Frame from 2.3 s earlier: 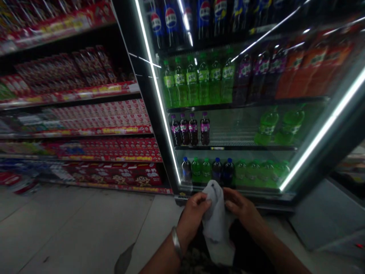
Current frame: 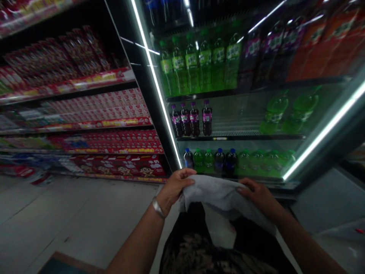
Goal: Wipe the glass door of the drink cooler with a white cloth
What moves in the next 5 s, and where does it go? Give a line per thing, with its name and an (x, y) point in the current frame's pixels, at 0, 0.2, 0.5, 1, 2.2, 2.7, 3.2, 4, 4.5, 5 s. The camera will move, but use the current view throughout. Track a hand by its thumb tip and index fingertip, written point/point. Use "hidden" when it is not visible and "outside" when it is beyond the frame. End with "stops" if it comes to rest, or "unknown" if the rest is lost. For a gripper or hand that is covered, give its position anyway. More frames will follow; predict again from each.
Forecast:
white cloth: (220, 198) (218, 201) (212, 204) (226, 197) (228, 190) (220, 195) (221, 192) (223, 191) (218, 180) (226, 199)
right hand: (236, 189)/(236, 188) (232, 198)/(229, 196) (219, 196)/(215, 190) (233, 179)/(228, 176) (237, 175)/(231, 171) (232, 191)/(236, 172) (236, 200)/(235, 199) (244, 182)/(245, 181) (243, 169)/(244, 169) unknown

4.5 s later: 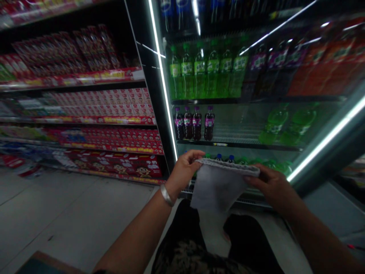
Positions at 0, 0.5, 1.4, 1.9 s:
white cloth: (220, 185) (226, 205) (216, 198) (217, 192)
left hand: (203, 163)/(204, 154) (203, 182)/(213, 187) (204, 192)/(205, 178) (200, 188)/(204, 182)

